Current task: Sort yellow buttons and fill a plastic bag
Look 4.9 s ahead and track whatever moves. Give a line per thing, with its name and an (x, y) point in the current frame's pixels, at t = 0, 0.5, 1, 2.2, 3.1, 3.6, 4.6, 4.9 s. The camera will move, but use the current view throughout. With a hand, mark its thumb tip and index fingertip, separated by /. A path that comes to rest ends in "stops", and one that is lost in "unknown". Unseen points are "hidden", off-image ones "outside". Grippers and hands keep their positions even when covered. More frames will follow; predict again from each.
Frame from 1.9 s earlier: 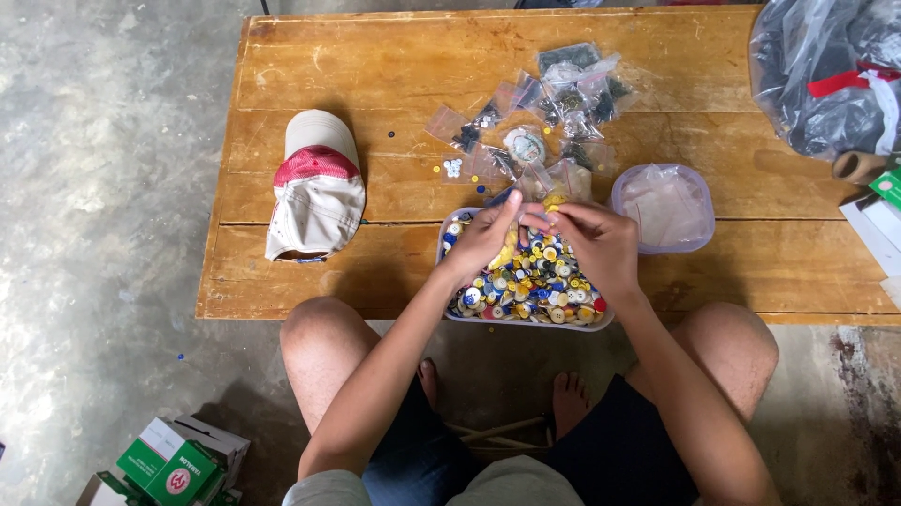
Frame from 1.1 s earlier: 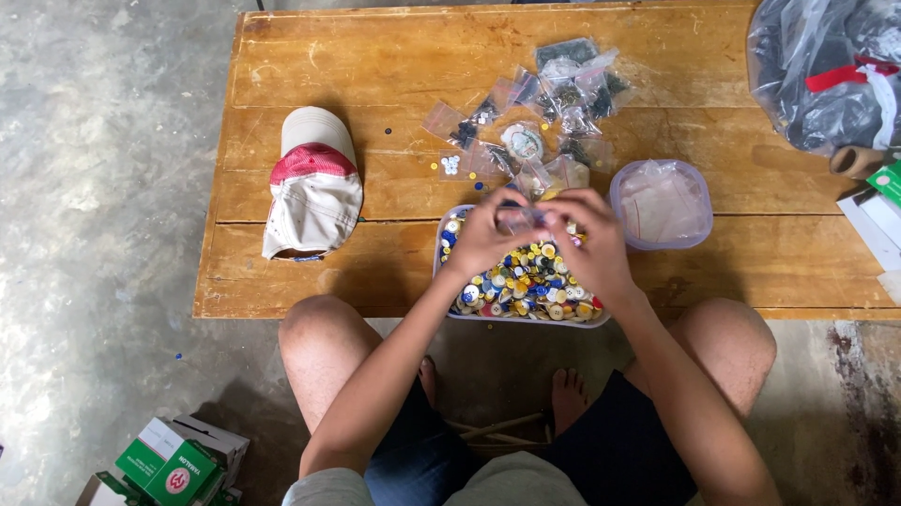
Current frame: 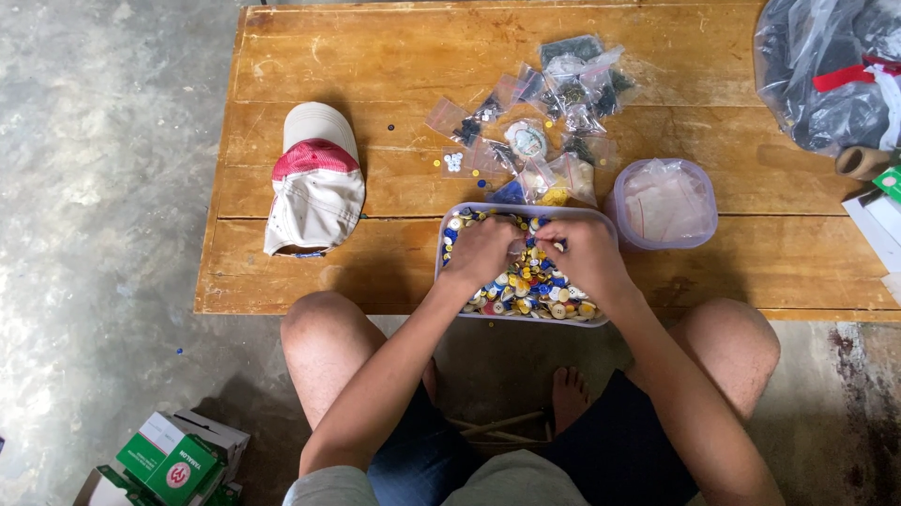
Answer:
small clear zip bag of yellow buttons: (512, 245) (508, 236) (511, 247) (502, 243) (512, 238) (503, 220) (516, 227) (514, 235)
left hand: (517, 255)/(519, 251) (512, 243)/(516, 240) (513, 261)/(514, 255) (502, 248)/(505, 247) (527, 253)/(530, 248) (531, 221)/(533, 210) (542, 236)/(536, 227) (537, 249)/(528, 238)
right hand: (541, 245)/(534, 237) (533, 250)/(522, 241) (540, 257)/(541, 260) (530, 263)/(527, 258) (529, 256)/(526, 257) (539, 228)/(538, 217) (541, 226)/(542, 214) (526, 240)/(524, 229)

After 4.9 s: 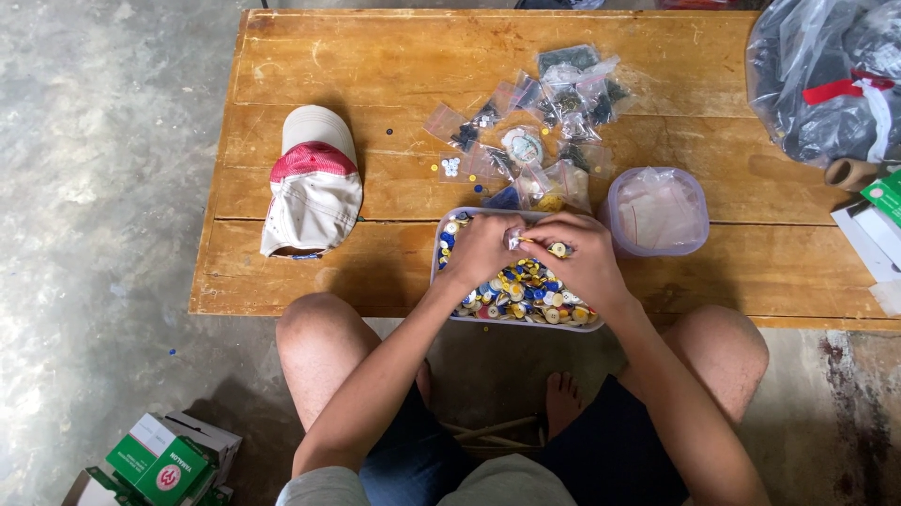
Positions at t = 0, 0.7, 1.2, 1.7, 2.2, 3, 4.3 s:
small clear zip bag of yellow buttons: (512, 239) (516, 238) (521, 244) (505, 260) (530, 211) stops
left hand: (535, 253)/(526, 242) (542, 259)/(528, 248) (548, 267)/(532, 235) (534, 217)/(538, 239) (538, 233)/(531, 204) (537, 237)/(543, 219) (538, 223)/(532, 216)
right hand: (524, 244)/(523, 233) (531, 241)/(532, 231) (534, 236)/(535, 226) (524, 245)/(528, 230) (560, 209)/(566, 211) (548, 227)/(551, 213) (549, 219)/(558, 213)

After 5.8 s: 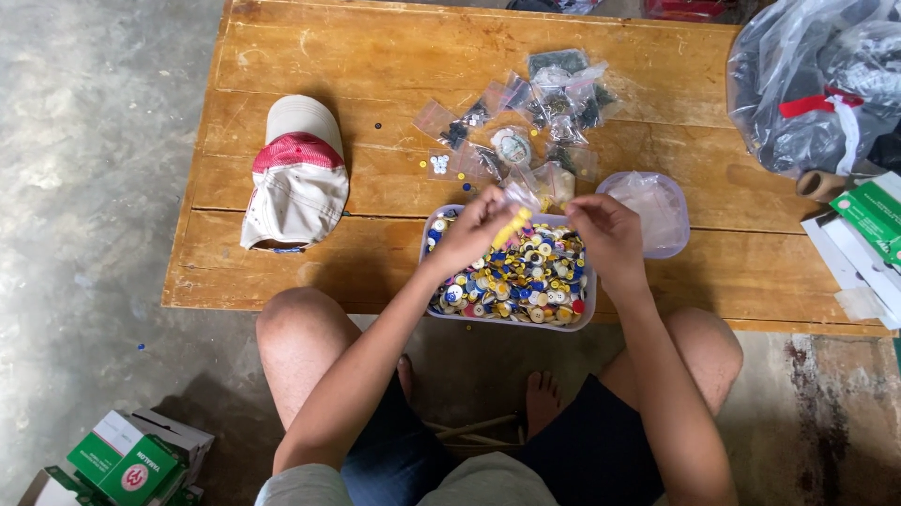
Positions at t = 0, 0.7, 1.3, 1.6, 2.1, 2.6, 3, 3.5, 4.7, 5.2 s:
small clear zip bag of yellow buttons: (514, 215) (479, 188) (478, 188) (480, 191) (486, 196) (500, 205) (503, 209) (504, 214) (512, 227) (519, 227)
left hand: (515, 207)/(513, 215) (481, 165)/(492, 175) (489, 170)/(492, 175) (491, 173)/(496, 177) (480, 169)/(500, 175) (522, 209)/(516, 198) (520, 213)/(514, 199) (526, 220)/(516, 199) (519, 203)/(528, 204) (545, 240)/(543, 216)
right hand: (566, 207)/(569, 201) (531, 256)/(535, 250) (531, 245)/(514, 230) (538, 234)/(519, 228) (519, 255)/(516, 244) (527, 251)/(520, 247) (532, 279)/(522, 273) (529, 284)/(519, 280) (552, 216)/(556, 204) (548, 225)/(544, 206)

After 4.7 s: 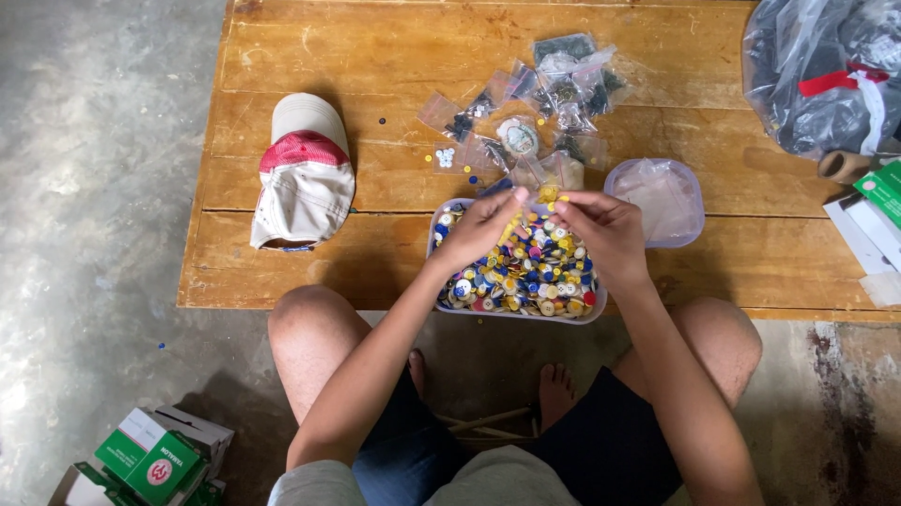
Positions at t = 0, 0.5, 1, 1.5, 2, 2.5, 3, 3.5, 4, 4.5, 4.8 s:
small clear zip bag of yellow buttons: (515, 218) (521, 218) (523, 215) (502, 199) (491, 189) (488, 185) (491, 204) (514, 211) (523, 218) (486, 181) (499, 239)
left hand: (521, 194)/(531, 194) (548, 231)/(545, 206) (543, 217)/(544, 201) (505, 189)/(512, 187) (500, 178)/(486, 161) (489, 163)/(490, 170) (490, 164)/(495, 176) (536, 225)/(527, 197) (546, 237)/(542, 201) (504, 185)/(504, 178) (502, 269)/(510, 239)
right hand: (556, 206)/(559, 194) (551, 215)/(546, 196) (558, 210)/(546, 200) (537, 247)/(534, 235) (536, 240)/(523, 228) (524, 256)/(518, 234) (519, 257)/(516, 249) (551, 214)/(548, 205) (552, 209)/(550, 200) (525, 252)/(518, 241) (525, 253)/(522, 241)

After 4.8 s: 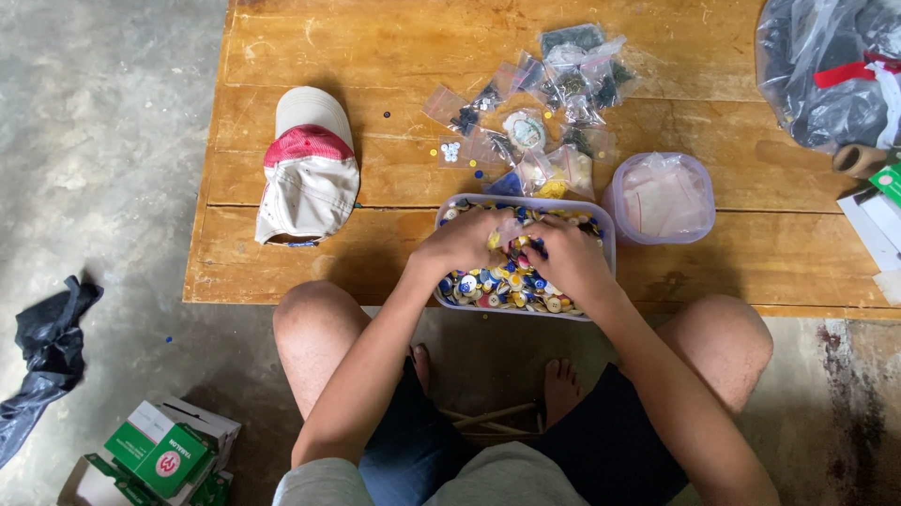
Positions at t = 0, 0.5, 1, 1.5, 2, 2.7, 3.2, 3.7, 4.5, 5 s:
small clear zip bag of yellow buttons: (503, 233) (503, 226) (501, 213) (500, 215) (500, 229) (500, 222) (503, 238) (504, 235) stops
left hand: (505, 263)/(514, 234) (501, 239)/(514, 211) (503, 226)/(513, 209) (501, 233)/(508, 215) (505, 245)/(512, 226) (511, 238)/(515, 220) (507, 257)/(512, 243) (509, 254)/(511, 235) (502, 246)/(508, 223) (505, 240)/(512, 222)
right hand: (528, 248)/(525, 236) (528, 245)/(530, 233) (518, 249)/(511, 244) (517, 254)/(513, 245) (519, 256)/(511, 248) (523, 249)/(518, 238) (527, 256)/(527, 250) (523, 272)/(517, 259) (519, 271)/(515, 268) (529, 249)/(525, 245)

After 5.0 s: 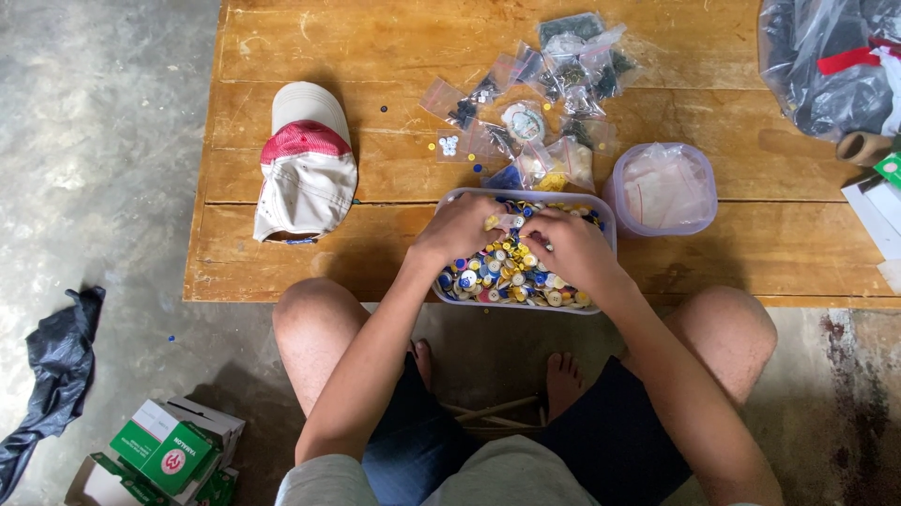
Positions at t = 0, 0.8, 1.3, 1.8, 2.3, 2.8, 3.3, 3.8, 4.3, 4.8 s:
small clear zip bag of yellow buttons: (503, 222) (499, 222) (497, 217) (494, 201) (492, 191) (492, 191) (494, 197) (509, 214) (493, 192) (500, 228)
small yellow button: hidden hidden (514, 234) (521, 212) (527, 203) (527, 201) (529, 205) (524, 207) hidden hidden
left hand: (504, 234)/(511, 215) (500, 237)/(504, 214) (504, 232)/(505, 212) (518, 218)/(520, 207) (523, 210)/(520, 197) (521, 208)/(522, 197) (527, 213)/(528, 202) (544, 225)/(526, 228) (520, 204)/(509, 206) (485, 235)/(504, 221)
right hand: (529, 242)/(524, 238) (508, 251)/(507, 245) (513, 242)/(509, 238) (526, 219)/(523, 211) (533, 207)/(529, 195) (531, 207)/(529, 195) (530, 210)/(530, 200) (530, 209)/(524, 200) (529, 232)/(521, 227) (528, 246)/(527, 238)

